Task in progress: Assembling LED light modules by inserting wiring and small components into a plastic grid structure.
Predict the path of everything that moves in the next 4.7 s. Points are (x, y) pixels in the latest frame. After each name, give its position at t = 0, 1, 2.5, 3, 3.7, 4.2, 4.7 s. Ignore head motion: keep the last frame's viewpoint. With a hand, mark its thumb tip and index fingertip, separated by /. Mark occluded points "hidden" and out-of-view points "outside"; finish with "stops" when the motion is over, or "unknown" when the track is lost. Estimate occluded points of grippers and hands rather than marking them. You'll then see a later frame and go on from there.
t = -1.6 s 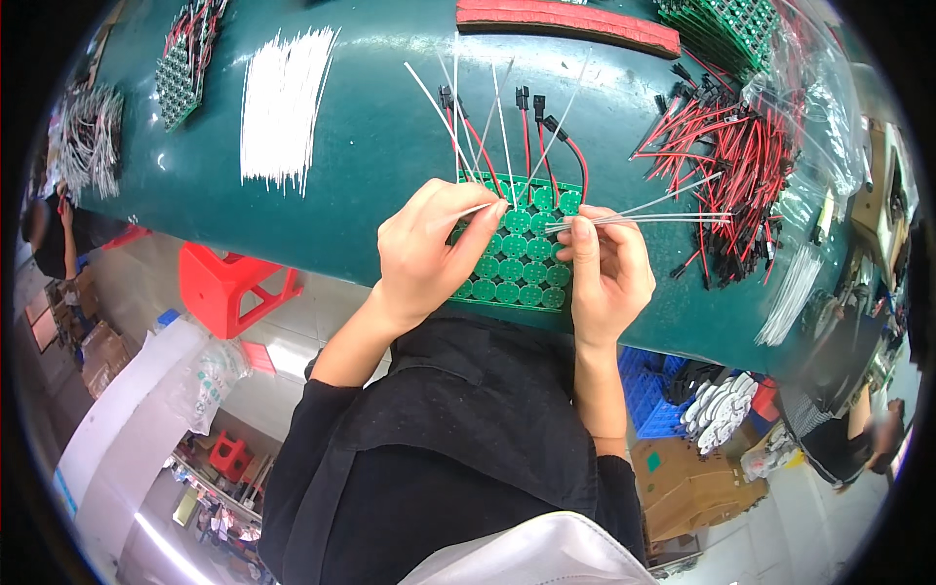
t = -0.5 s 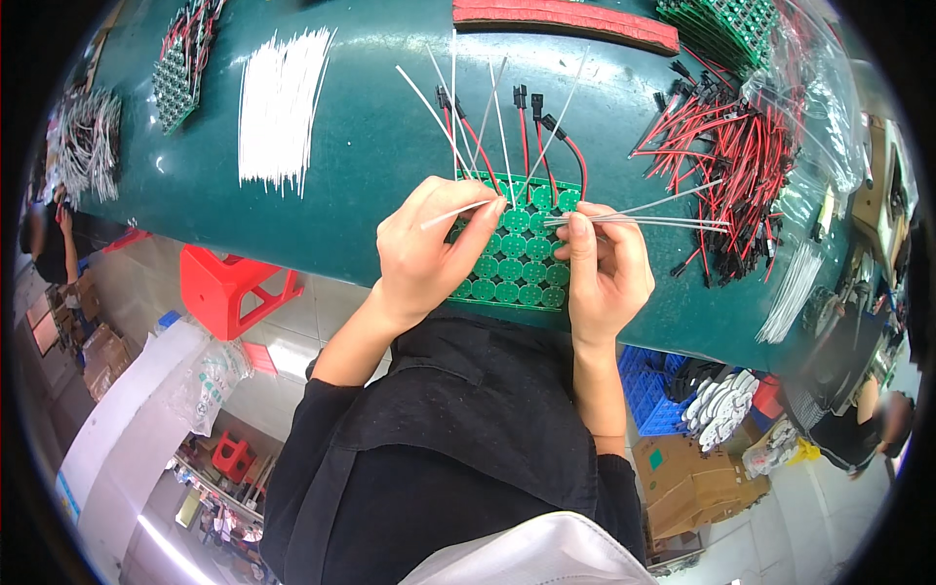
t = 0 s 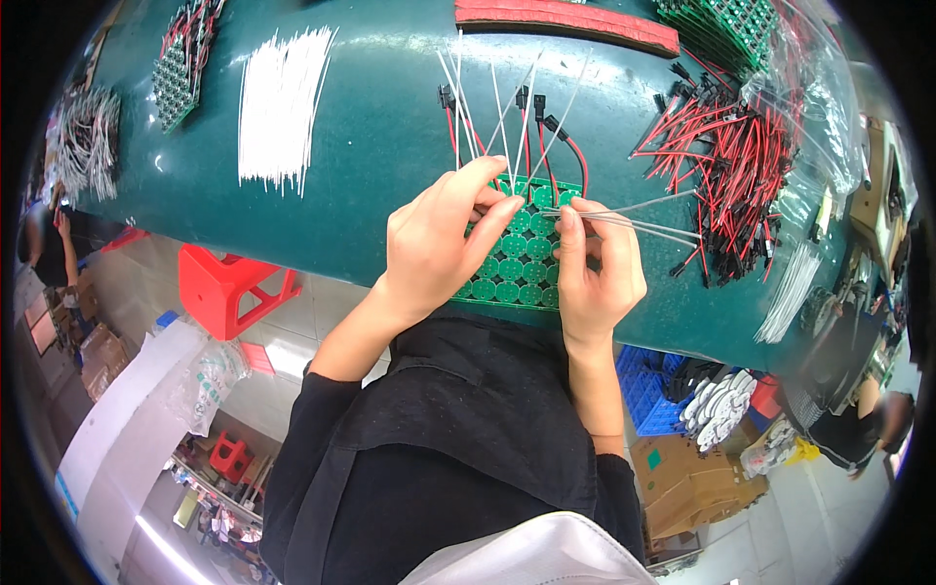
white wire: (474, 132) (398, 174) (398, 174) (398, 174) hidden hidden hidden
bunch of grey wires: (626, 222) (657, 223) (792, 292) hidden hidden hidden hidden
white wire: hidden hidden (311, 338) (545, 291) (665, 242) (643, 232) (646, 233)
left hand: (504, 201)/(496, 163) (457, 102)/(494, 86) (316, 360)/(316, 330) (500, 293)/(508, 277) (486, 200)/(484, 195) (280, 145)/(266, 150) (230, 156)/(227, 151)
right hand: (563, 212)/(578, 205) (596, 220)/(612, 204) (782, 307)/(794, 300) (520, 291)/(530, 274) (584, 211)/(598, 207) stops

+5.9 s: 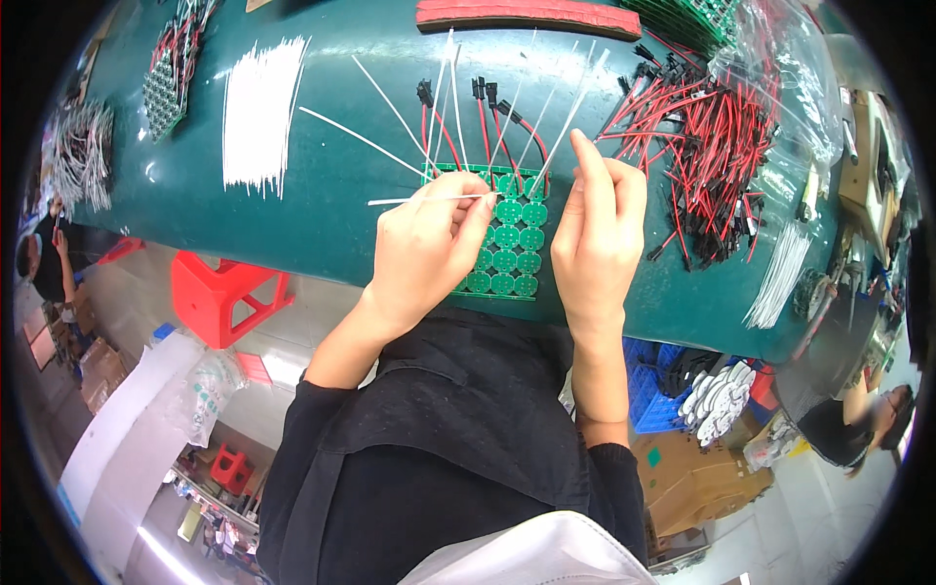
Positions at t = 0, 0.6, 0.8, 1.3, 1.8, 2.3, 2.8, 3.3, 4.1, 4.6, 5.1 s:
white wire: (567, 123) (545, 104) stops
white wire: (431, 199) (482, 203) (544, 118) (518, 98) stops
red and black connector cable: hidden hidden hidden (626, 194) (487, 317) (462, 225) (469, 203) (483, 213) (491, 162) stops
red and black connector cable: hidden hidden hidden hidden hidden hidden (666, 206) (666, 211) (458, 220) (449, 201) (456, 206)
left hand: (491, 201)/(481, 191) (505, 197)/(486, 191) (509, 190)/(487, 193) (513, 291)/(533, 276) (510, 279)/(527, 267) (501, 260)/(505, 237) (498, 205)/(497, 197) (503, 207)/(498, 202) (480, 223)/(482, 203) (477, 199)/(475, 190) (475, 202)/(471, 198)
right hand: (578, 182)/(581, 134) (579, 174)/(575, 130) (633, 156)/(646, 143) (639, 198)/(647, 188) (524, 293)/(529, 291) (521, 267)/(526, 259) (660, 247)/(673, 244) (653, 248)/(663, 257) (669, 269)/(686, 267) (647, 244)/(658, 251) (649, 244)/(657, 252)

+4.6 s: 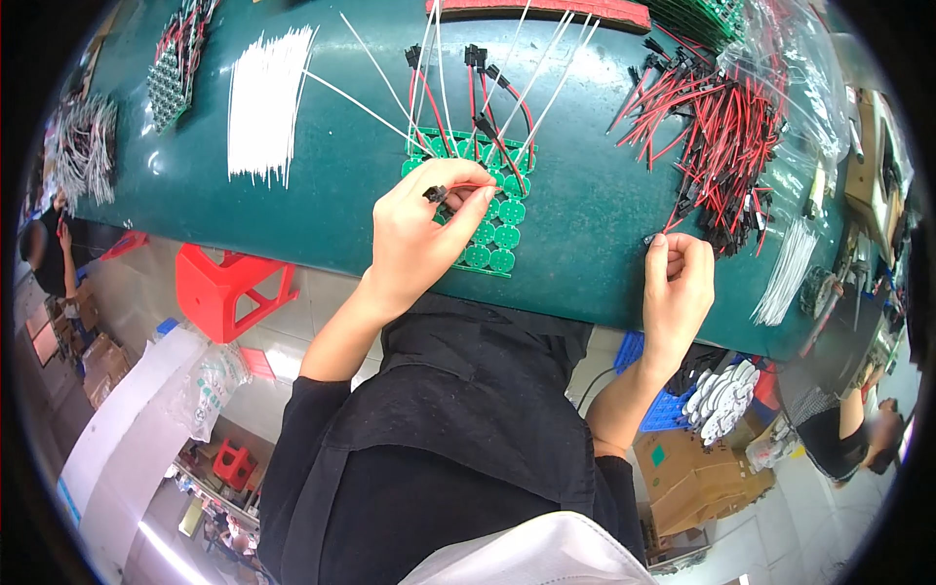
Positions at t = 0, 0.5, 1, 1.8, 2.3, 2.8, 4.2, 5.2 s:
red and black connector cable: (459, 190) (465, 195) (481, 138) stops
red and black connector cable: (673, 219) (673, 221) (600, 272) (412, 189) (422, 194) (444, 157) (465, 135) (465, 135)
red and black connector cable: hidden hidden (677, 223) (674, 224) (666, 224) (605, 251) (394, 189) (403, 201)
red and black connector cable: hidden hidden hidden hidden hidden hidden (694, 225) (668, 240)
left hand: (486, 190)/(485, 180) (485, 193)/(481, 188) (495, 187)/(483, 166) (457, 187)/(453, 175) (461, 186)/(456, 175) (472, 179)/(454, 162) (438, 183)/(430, 177) (438, 183)/(428, 183)
right hand: (657, 238)/(668, 245) (659, 238)/(667, 246) (596, 308)/(603, 314) (649, 247)/(664, 255) (642, 248)/(648, 253) (590, 288)/(591, 290) (692, 230)/(684, 231) (665, 249)/(658, 249)

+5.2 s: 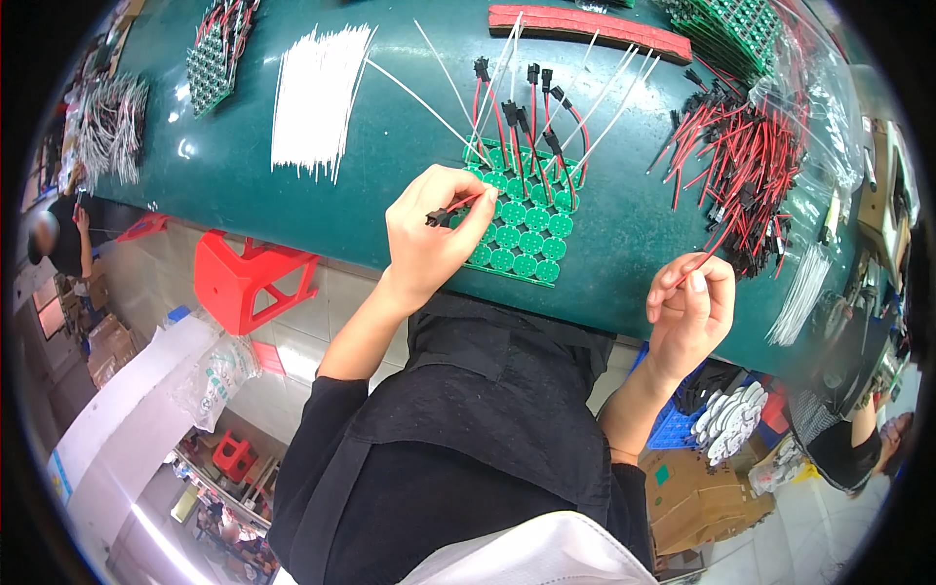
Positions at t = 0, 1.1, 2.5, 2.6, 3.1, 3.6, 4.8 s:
red and black connector cable: (456, 206) (517, 139) stops
red and black connector cable: (702, 259) (418, 190) (467, 145) (485, 147) (505, 136) stops
bunch of grey wires: hidden hidden (801, 299) (801, 296) (802, 298) (839, 321) (685, 253)
bunch of white wires: hidden hidden hidden hidden hidden (314, 101) (401, 165)
left hand: (488, 192)/(479, 191) (465, 190)/(461, 177) (474, 184)/(454, 155) (489, 187)/(468, 158) (509, 193)/(484, 167) (316, 120)/(304, 120) (423, 172)/(421, 156)
right hand: (696, 268)/(690, 267) (570, 246)/(578, 233) (782, 318)/(787, 315) (790, 320)/(795, 320) (798, 316)/(804, 312) (818, 324)/(817, 316) (641, 250)/(642, 238)

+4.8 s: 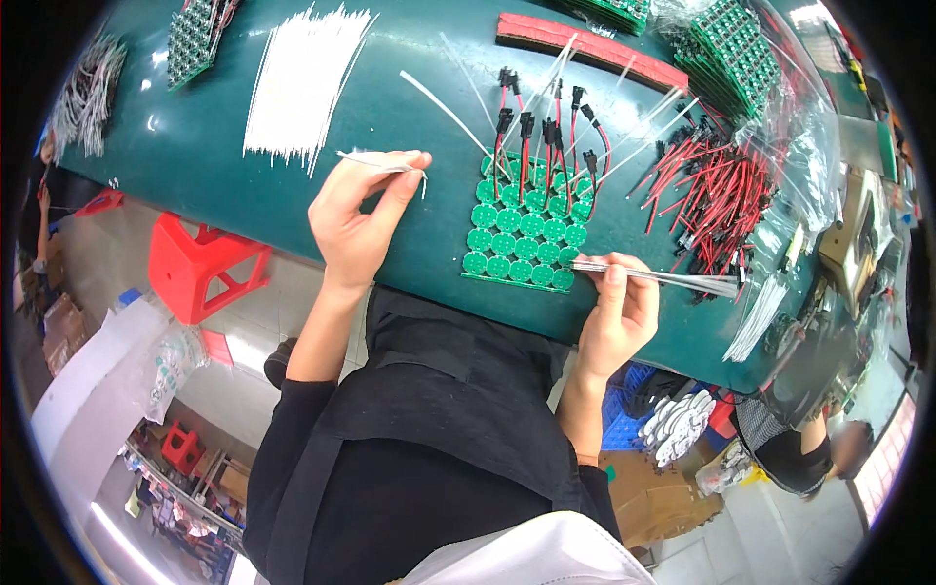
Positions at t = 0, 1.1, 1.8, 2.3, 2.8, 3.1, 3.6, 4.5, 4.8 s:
bunch of grey wires: (655, 275) (466, 265) (572, 209) (546, 185) (600, 219) (587, 212) (579, 220) (600, 220) (597, 206)
bunch of white wires: (383, 165) (341, 231) (393, 171) (432, 169) (437, 168) (512, 160) (453, 189) (541, 176) (504, 168)
left hand: (406, 174)/(406, 158) (417, 236)/(410, 220) (444, 196)/(441, 182) (466, 195)/(463, 182) (469, 196)/(465, 182) (474, 203)/(471, 188) (490, 209)/(485, 195) (493, 210)/(498, 193) (500, 204)/(502, 185)
right hand: (613, 269)/(615, 257) (483, 271)/(489, 250) (511, 207)/(523, 200) (501, 205)/(515, 193) (533, 214)/(547, 209) (530, 210)/(543, 208) (524, 213)/(539, 202) (554, 211)/(565, 206) (546, 210)/(560, 199)

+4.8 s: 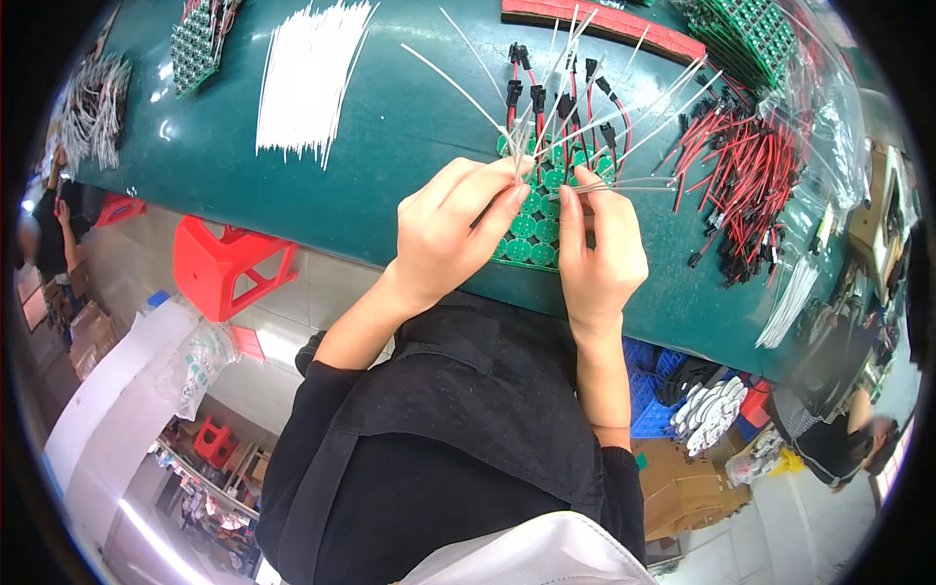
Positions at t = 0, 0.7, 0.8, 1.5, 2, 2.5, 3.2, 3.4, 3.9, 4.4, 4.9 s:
bunch of grey wires: (620, 186) (663, 211) (664, 212) (636, 193) (664, 215) (662, 206) (655, 197) (644, 162) (648, 154) hidden hidden
bunch of white wires: (521, 149) (493, 183) (495, 183) (510, 196) (516, 191) (552, 166) (565, 158) (553, 188) (562, 175) hidden hidden
red and black connector cable: hidden hidden hidden hidden hidden hidden hidden hidden hidden (703, 190) (688, 269)
left hand: (519, 186)/(520, 166) (530, 190)/(531, 181) (533, 190)/(532, 180) (558, 202)/(552, 190) (560, 194)/(555, 188) (563, 191)/(564, 161) (569, 196)/(577, 142) (578, 201)/(578, 187) (586, 196)/(590, 170) (593, 277)/(610, 264) (572, 282)/(590, 267)
right hand: (568, 191)/(582, 179) (603, 199)/(619, 188) (602, 199)/(618, 190) (589, 196)/(608, 181) (612, 202)/(632, 188) (617, 197)/(635, 185) (612, 194)/(631, 185) (613, 196)/(630, 182) (626, 201)/(638, 175) (665, 208)/(681, 214) (656, 303)/(665, 313)

